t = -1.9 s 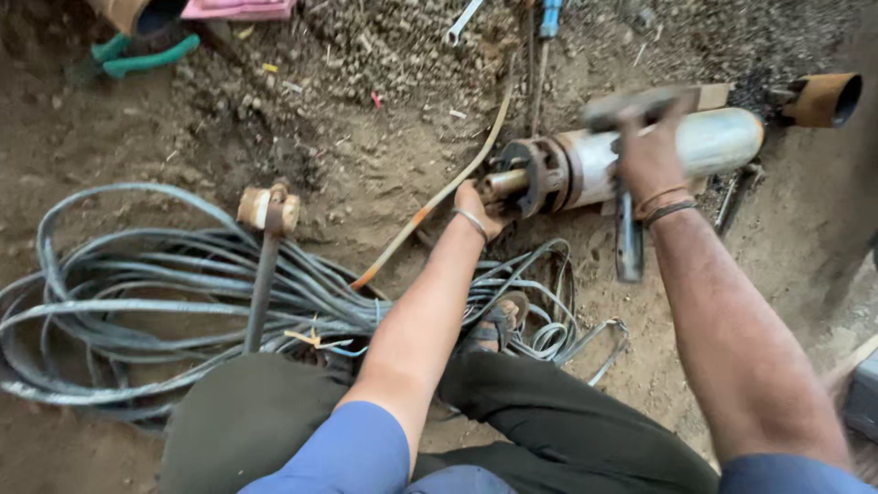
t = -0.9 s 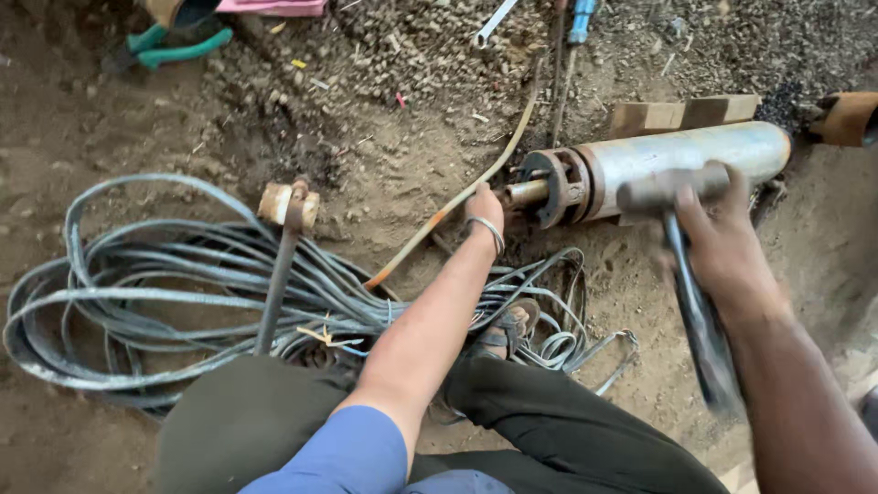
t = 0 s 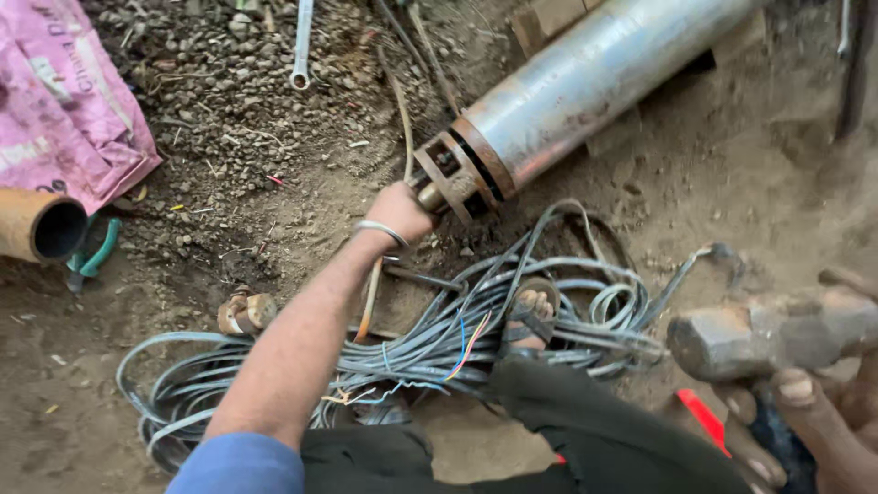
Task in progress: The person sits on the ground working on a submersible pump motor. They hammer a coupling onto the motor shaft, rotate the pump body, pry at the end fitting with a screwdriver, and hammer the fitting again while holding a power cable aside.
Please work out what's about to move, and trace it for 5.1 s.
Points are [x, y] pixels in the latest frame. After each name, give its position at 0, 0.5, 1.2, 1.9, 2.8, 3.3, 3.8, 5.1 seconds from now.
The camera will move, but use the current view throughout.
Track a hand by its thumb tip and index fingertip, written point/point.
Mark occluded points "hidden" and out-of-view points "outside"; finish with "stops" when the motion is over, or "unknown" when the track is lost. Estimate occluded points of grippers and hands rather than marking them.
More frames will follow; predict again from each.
steel-handled sledge hammer: [775, 364] [726, 298] [680, 270] [671, 271] [648, 256] [667, 272] [669, 279] [656, 267]
silver submersible pump motor: [590, 75] [549, 103] [524, 122] [496, 138] [493, 141] [506, 133] [509, 138] [517, 128]
left hand: [426, 215]/[414, 210] [421, 204]/[408, 201] [411, 208]/[398, 205] [397, 208]/[385, 203] [423, 207]/[416, 196] [421, 204]/[411, 180] [422, 220]/[416, 198] [416, 215]/[406, 192]
right hand: [789, 378]/[816, 316] [723, 262]/[723, 240] [659, 250]/[706, 224] [657, 247]/[702, 228] [628, 235]/[657, 216] [652, 249]/[691, 227] [653, 252]/[698, 231] [646, 252]/[680, 237]

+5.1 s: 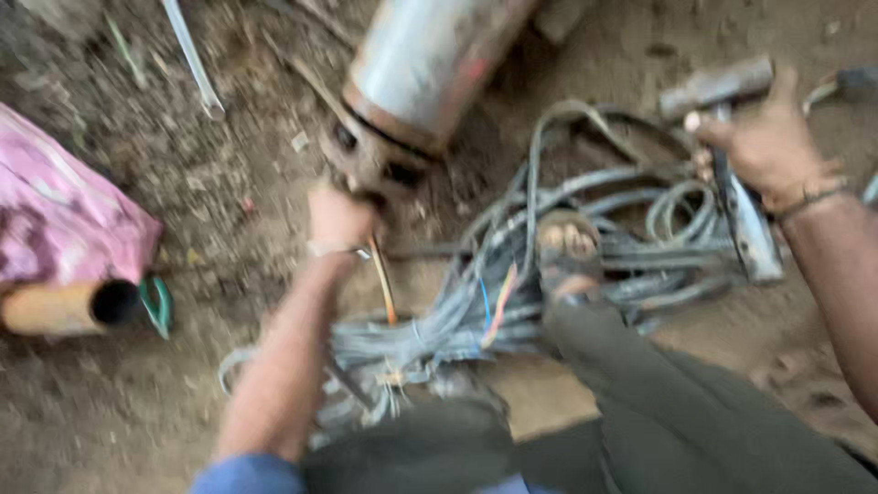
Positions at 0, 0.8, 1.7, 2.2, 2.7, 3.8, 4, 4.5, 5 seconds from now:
steel-handled sledge hammer: [724, 144] [711, 143] [689, 133] [692, 144] [661, 127] [503, 196] [482, 198] [467, 206] [494, 196]
silver submersible pump motor: [439, 48] [455, 22] outside outside outside [458, 1] [458, 1] [454, 10] [444, 26]
left hand: [381, 193]/[365, 172] [375, 198]/[364, 186] [391, 194]/[389, 181] [365, 181]/[360, 175] [359, 165]/[361, 164] [342, 233]/[333, 235] [285, 195]/[297, 200] [325, 96]/[320, 89] [352, 124]/[333, 112]
right hand: [702, 128]/[754, 86] [673, 119]/[727, 56] [642, 123]/[673, 72] [646, 131]/[683, 60] [619, 121]/[651, 52] [473, 180]/[484, 171] [457, 183]/[469, 177] [451, 182]/[461, 173] [458, 178]/[458, 191]

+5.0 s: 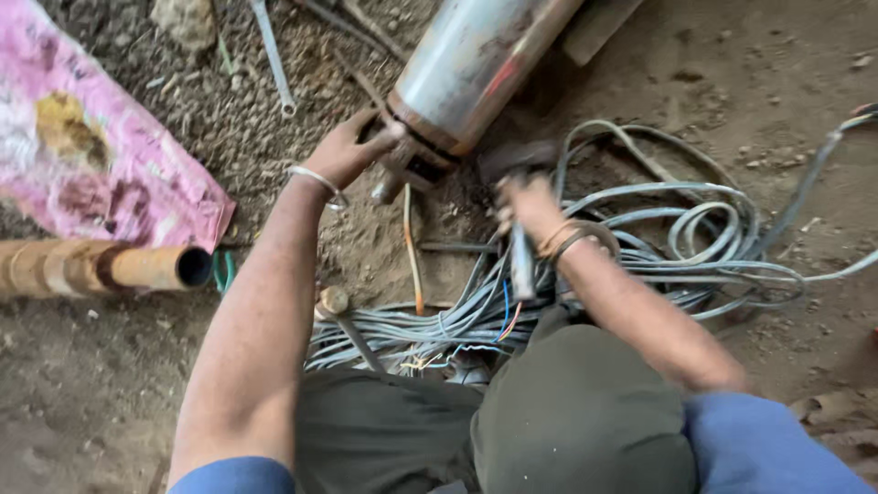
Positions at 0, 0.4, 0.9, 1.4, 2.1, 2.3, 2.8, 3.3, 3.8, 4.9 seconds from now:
steel-handled sledge hammer: [520, 203] [522, 196] [482, 209] [583, 168] [401, 146] [393, 82] [402, 151] [401, 96] [398, 148] [618, 179]
silver submersible pump motor: [480, 55] [479, 60] [473, 62] outside outside outside [474, 6] [463, 24] [444, 46] [410, 20]
left hand: [399, 131]/[385, 121] [414, 172]/[378, 115] [412, 174]/[377, 111] [375, 223]/[394, 212] [391, 192]/[414, 155] [391, 199]/[424, 158] [392, 194]/[423, 165] [390, 199]/[424, 172] [385, 205]/[415, 168] [423, 212]/[368, 153]
right hand: [488, 185]/[488, 196] [486, 175]/[489, 188] [477, 194]/[490, 198] [544, 143]/[542, 144] [399, 140]/[416, 151] [386, 95]/[406, 100] [403, 145]/[423, 145] [395, 117]/[418, 120] [404, 125]/[418, 127] [633, 221]/[657, 202]

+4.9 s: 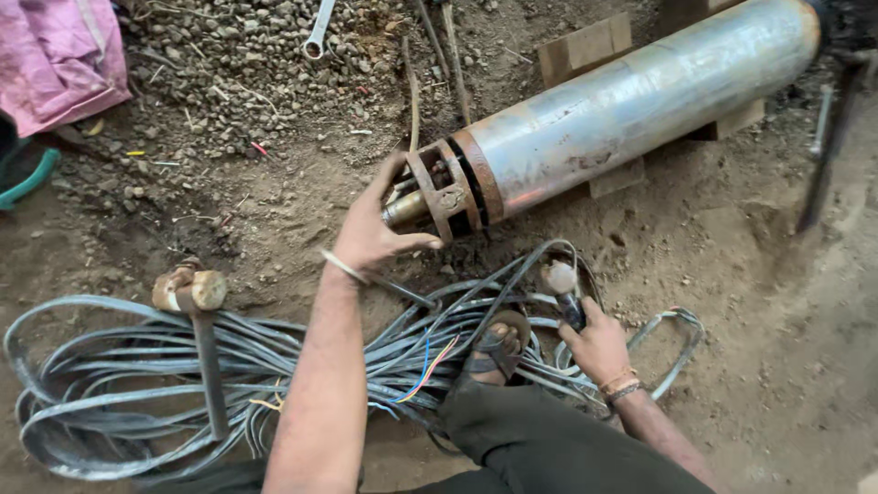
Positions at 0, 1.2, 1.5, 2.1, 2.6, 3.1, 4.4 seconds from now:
steel-handled sledge hammer: [567, 292] [598, 294] [591, 308] [607, 297] stops
silver submersible pump motor: [624, 110] [603, 113] [598, 114] [631, 122] stops
blue-handled screwdriver: [453, 48] [453, 48] [453, 48] [453, 48] outside [723, 93] [700, 363]
red-handled screwdriver: [431, 30] [431, 30] [431, 30] [431, 30] [431, 30] hidden [403, 78]
silver combination wrench: [324, 16] [324, 16] [324, 16] outside [327, 44] hidden [660, 221]
left hand: [436, 247]/[395, 154] [448, 237]/[409, 156] [445, 240]/[407, 154] [325, 26]/[310, 13] [285, 54]/[274, 36] unknown
right hand: [561, 329]/[581, 321] [592, 313]/[610, 304] [599, 325]/[604, 306] [643, 231]/[648, 217] outside [669, 84]/[657, 83] [873, 446]/[804, 435]

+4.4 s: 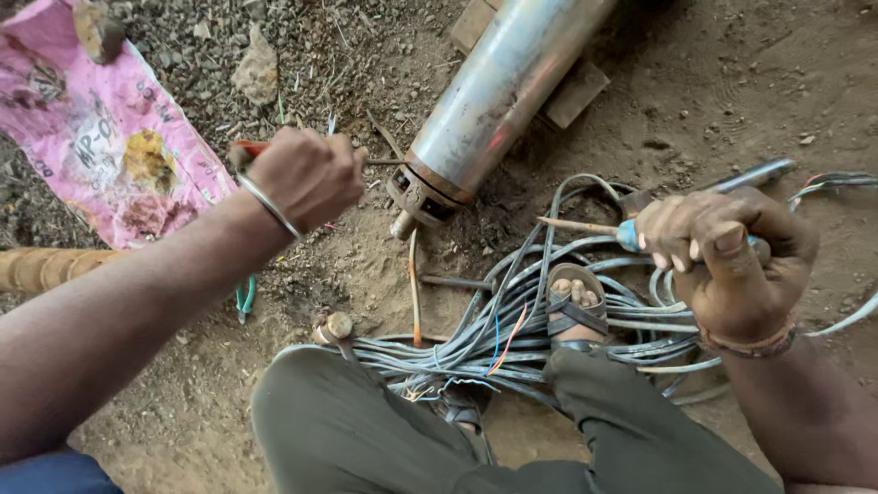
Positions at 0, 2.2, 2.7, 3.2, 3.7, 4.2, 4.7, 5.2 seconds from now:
blue-handled screwdriver: [624, 235] [529, 269] [539, 256] [513, 260] [497, 231] [484, 242] [487, 237] [539, 267]
red-handled screwdriver: [309, 156] hidden [312, 140] [376, 200] [377, 172] [409, 178] [386, 154] [382, 193]
right hand: [728, 236]/[702, 259] [632, 321]/[602, 325] [641, 293]/[602, 305] [594, 306]/[565, 313] [514, 286]/[511, 300] [481, 287]/[481, 282] [478, 277]/[479, 278] [630, 358]/[580, 344]

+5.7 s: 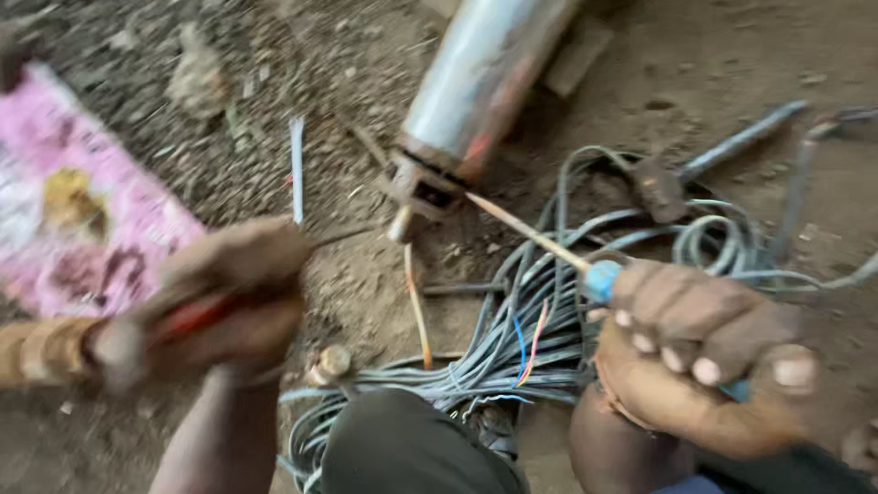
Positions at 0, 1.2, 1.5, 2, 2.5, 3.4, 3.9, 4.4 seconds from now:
blue-handled screwdriver: [590, 270] [385, 316] [387, 301] [381, 315] [428, 250] [443, 181] [438, 205] [395, 182]
red-handled screwdriver: [261, 274] [311, 301] [259, 220] [256, 251] [224, 261] [264, 463] [345, 349] [344, 333]
left hand: [137, 283]/[236, 294] [277, 355]/[340, 311] [184, 241]/[286, 243] [191, 264]/[284, 250] [137, 283]/[266, 246] outside [371, 332]/[365, 335] [419, 334]/[402, 318]
right hand: [790, 361]/[705, 358] [369, 415]/[386, 403] [376, 394]/[392, 381] [427, 320]/[449, 330] [499, 352]/[514, 340] [457, 185]/[456, 192] [421, 199]/[422, 214] [404, 171]/[419, 200]

